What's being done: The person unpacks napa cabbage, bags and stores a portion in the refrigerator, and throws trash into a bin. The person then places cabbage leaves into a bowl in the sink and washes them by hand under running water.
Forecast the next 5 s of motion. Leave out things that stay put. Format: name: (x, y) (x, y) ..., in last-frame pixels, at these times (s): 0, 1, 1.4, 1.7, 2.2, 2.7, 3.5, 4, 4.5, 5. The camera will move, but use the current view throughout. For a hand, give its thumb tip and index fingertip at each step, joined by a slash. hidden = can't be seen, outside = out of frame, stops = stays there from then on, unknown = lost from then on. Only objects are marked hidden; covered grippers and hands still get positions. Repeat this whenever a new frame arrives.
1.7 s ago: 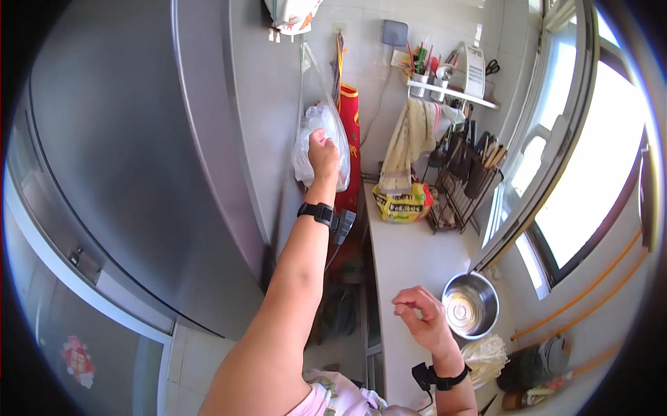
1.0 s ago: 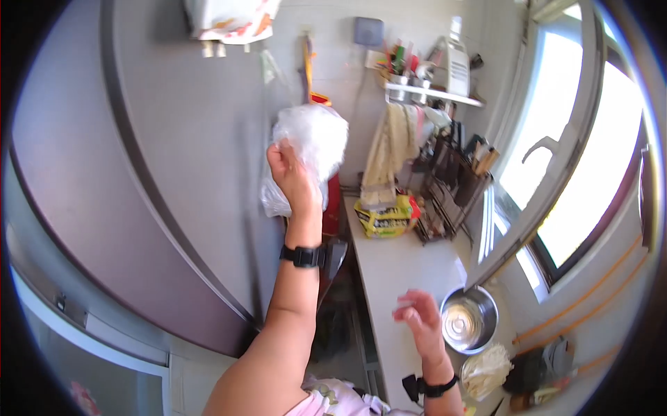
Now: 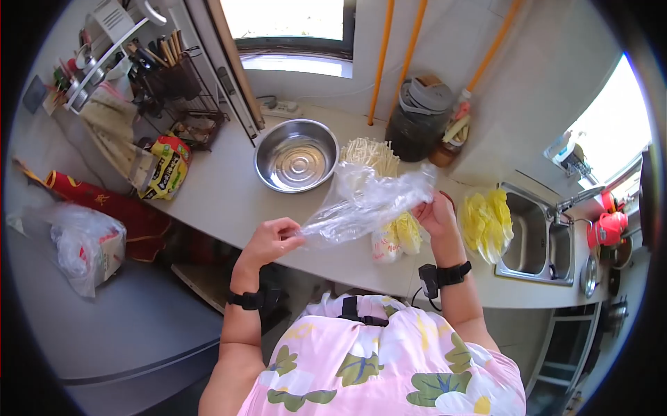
clear plastic bag: (367, 204) (309, 224) (317, 248) (299, 237) (301, 261) (323, 247) (301, 263) (325, 213) (309, 258) (319, 234)
small napa cabbage heart: (409, 233) (409, 233) (409, 233) (409, 233) (409, 233) (434, 216) (339, 236) (402, 198) (324, 238) (317, 232)
printed clear cabbage wrapper: (388, 246) (388, 246) (388, 246) (388, 246) (388, 246) (388, 246) (388, 246) (388, 246) (388, 246) (394, 233)
left hand: (302, 241)/(299, 231) (259, 225)/(268, 221) (273, 214)/(285, 203) (227, 224)/(232, 213) (253, 230)/(246, 212) (323, 206)/(327, 202) (272, 231)/(265, 193) (300, 227)/(301, 190) (280, 232)/(266, 190) (373, 230)/(367, 214)
right hand: (431, 184)/(423, 180) (342, 214)/(349, 182) (318, 222)/(308, 204) (348, 226)/(349, 199) (411, 232)/(420, 214) (440, 222)/(433, 213) (358, 251)/(339, 223) (402, 225)/(389, 181) (335, 246)/(324, 225) (399, 235)/(409, 221)

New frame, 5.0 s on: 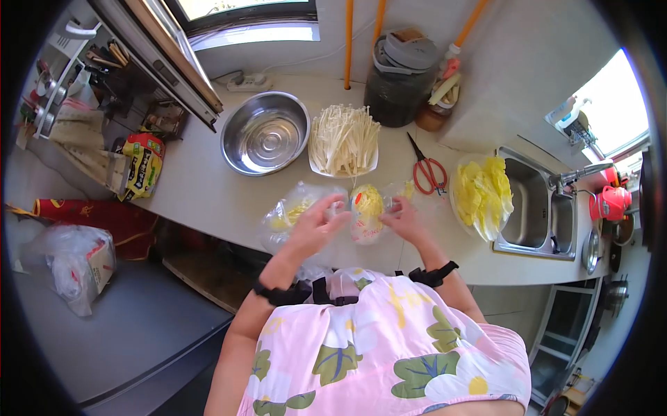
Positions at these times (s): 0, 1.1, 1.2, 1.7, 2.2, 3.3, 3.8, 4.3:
larger baby napa cabbage: (367, 211) (367, 198) (375, 197) (387, 194) (405, 201) (395, 214) (402, 207) (404, 187)
printed clear cabbage wrapper: (374, 214) (375, 199) (376, 197) (381, 193) (402, 198) (397, 209) (402, 200) (412, 186)
red-handled scissors: (425, 167) (425, 167) (425, 167) (425, 167) (425, 167) (416, 166) (448, 188) (430, 228)
left hand: (346, 216)/(340, 196) (346, 195)/(351, 192) (353, 191)/(357, 188) (360, 190)/(367, 190) (383, 185)/(386, 176) (381, 195)/(376, 184) (392, 195)/(389, 192) (397, 187)/(398, 183)
right hand: (383, 213)/(394, 197) (402, 197)/(411, 187) (381, 204)/(394, 189) (385, 183)/(385, 172) (404, 192)/(399, 179) (414, 175)/(423, 159) (449, 197)/(441, 183) (436, 224)/(415, 228)

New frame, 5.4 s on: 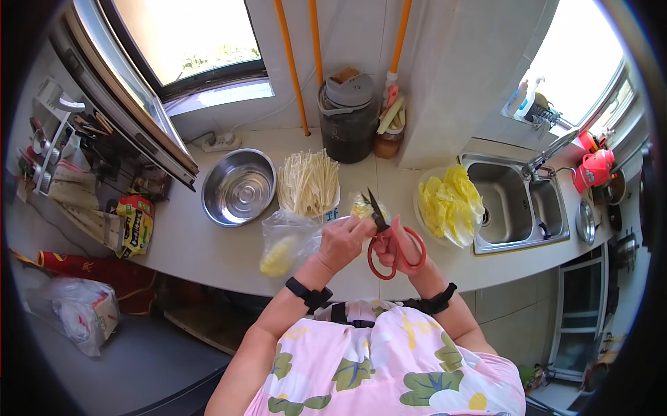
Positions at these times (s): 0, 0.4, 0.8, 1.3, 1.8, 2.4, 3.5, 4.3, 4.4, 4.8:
larger baby napa cabbage: (366, 211) (357, 229) (354, 226) (376, 210) (379, 218) (375, 239) (375, 239) (380, 212) (380, 207) (402, 205)
printed clear cabbage wrapper: (361, 211) (351, 223) (350, 223) (370, 214) (364, 221) (365, 237) (367, 237) (366, 208) (364, 208) (350, 189)
red-handled scissors: (387, 236) (407, 244) stops
left hand: (364, 225)/(371, 221) (333, 213)/(332, 212) (326, 208)/(327, 210) (348, 201)/(350, 203) (343, 209)/(342, 214) (358, 240)/(354, 228) (360, 234)/(354, 226) (363, 223)/(363, 225) (355, 209)/(358, 214) (325, 194)/(326, 202)
right hand: (398, 213)/(372, 231) (403, 243)/(398, 246) (407, 243)/(412, 228) (366, 218)/(374, 202) (378, 221)/(372, 212) (452, 170)/(450, 164) unknown

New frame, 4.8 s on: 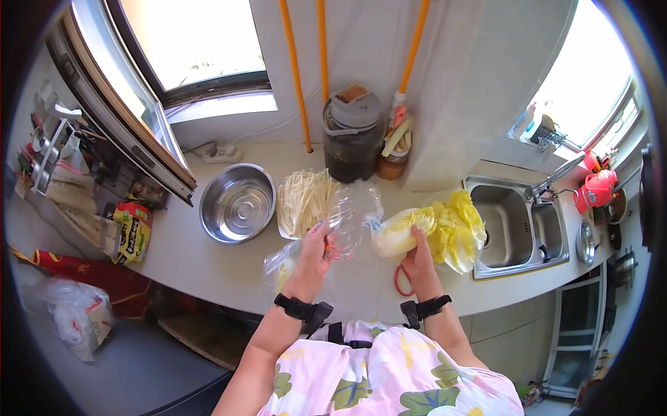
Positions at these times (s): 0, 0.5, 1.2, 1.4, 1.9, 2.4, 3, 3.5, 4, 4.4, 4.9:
clear plastic bag: (282, 266) (281, 269) (260, 303) (252, 303) (246, 304) (246, 305) (298, 275) (312, 276) (289, 264) (293, 260) (294, 258)
small napa cabbage heart: (282, 276) (271, 283) (255, 294) (256, 288) (250, 291) (242, 294) (282, 260) (302, 265) hidden hidden hidden
larger baby napa cabbage: (403, 231) (434, 226) (286, 280) (310, 252) (257, 289) (247, 318) (289, 293) (298, 292) (279, 269) stops
printed clear cabbage wrapper: (352, 218) (367, 256) (367, 256) (367, 256) (367, 256) (367, 256) (367, 256) (397, 264) (356, 223) (370, 217) (393, 206)
left hand: (326, 219)/(327, 227) (314, 236)/(304, 213) (227, 311)/(206, 281) (210, 321)/(194, 300) (204, 307)/(188, 280) (195, 298)/(184, 271) (254, 278)/(252, 261) (291, 235)/(291, 225) (369, 231)/(370, 221) (374, 240)/(380, 229) (387, 226)/(387, 237)
right hand: (416, 225)/(408, 218) (457, 222)/(438, 205) (282, 290)/(272, 275) (297, 257)/(297, 246) (256, 299)/(234, 275) (295, 286)/(289, 269) (380, 239)/(382, 213) (416, 239)/(411, 235) (389, 236)/(394, 229) (375, 221)/(378, 211) (397, 221)/(388, 210)

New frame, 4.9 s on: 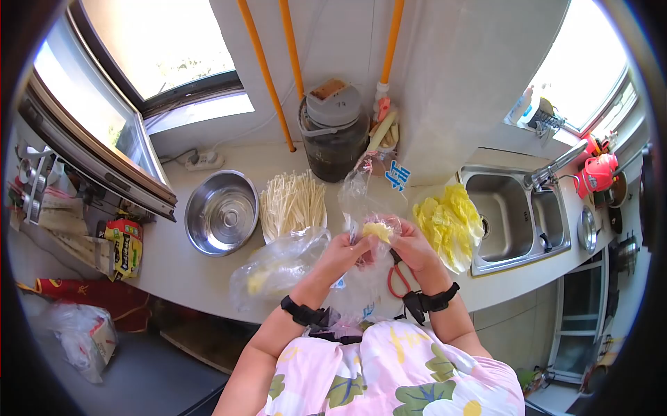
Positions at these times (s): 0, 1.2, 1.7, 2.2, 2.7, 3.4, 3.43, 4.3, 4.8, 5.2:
printed clear cabbage wrapper: (373, 224) (360, 237) (340, 256) (376, 271) (350, 227) (336, 276) (340, 268) (274, 353) (363, 313) (408, 308)
red-handled scissors: (400, 274) (400, 274) (400, 274) (400, 274) (400, 274) (400, 274) (400, 274) (397, 272) (435, 282) (455, 303)
left hand: (372, 235)/(374, 246) (362, 233)/(360, 207) (331, 229)/(360, 226) (369, 297)/(355, 254) (230, 284)/(229, 279) (310, 327)/(315, 323) (311, 328)/(317, 323) (283, 332)/(287, 325) (368, 306)/(364, 298) (397, 295)/(402, 290)
right hand: (383, 230)/(373, 217) (392, 239)/(395, 198) (381, 239)/(372, 225) (376, 254)/(376, 235) (355, 224)/(358, 212) (343, 276)/(341, 267) (346, 272)/(344, 262) (397, 280)/(403, 262) (429, 300)/(431, 285) (443, 322)/(450, 305)

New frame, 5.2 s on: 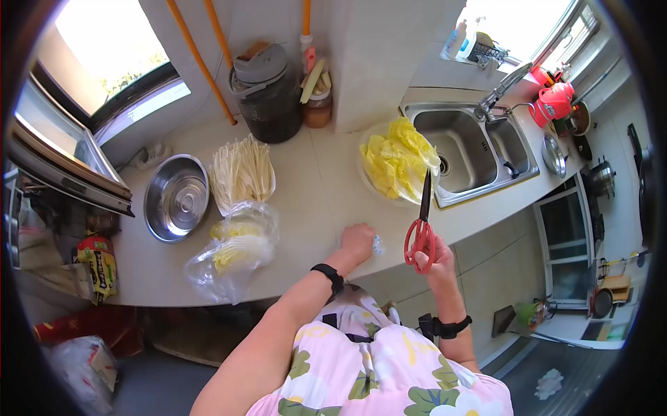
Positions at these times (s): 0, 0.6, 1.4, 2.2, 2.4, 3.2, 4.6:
clear plastic bag: (233, 252) (233, 252) (233, 252) (233, 252) (233, 252) (233, 252) (375, 295)
larger baby napa cabbage: (242, 254) (242, 254) (242, 254) hidden hidden hidden (371, 314)
printed clear cabbage wrapper: (376, 245) (216, 254) (140, 274) (156, 275) (153, 275) (116, 264) (432, 300)
red-handled scissors: (422, 226) (190, 273) hidden (26, 185) (30, 187) hidden hidden
left hand: (364, 239)/(369, 234) (228, 250)/(223, 227) (139, 268)/(138, 270) (156, 275)/(150, 273) (153, 276)/(148, 274) (105, 269)/(123, 244) (408, 277)/(412, 278)
right hand: (416, 250)/(419, 233) (279, 257)/(257, 238) unknown

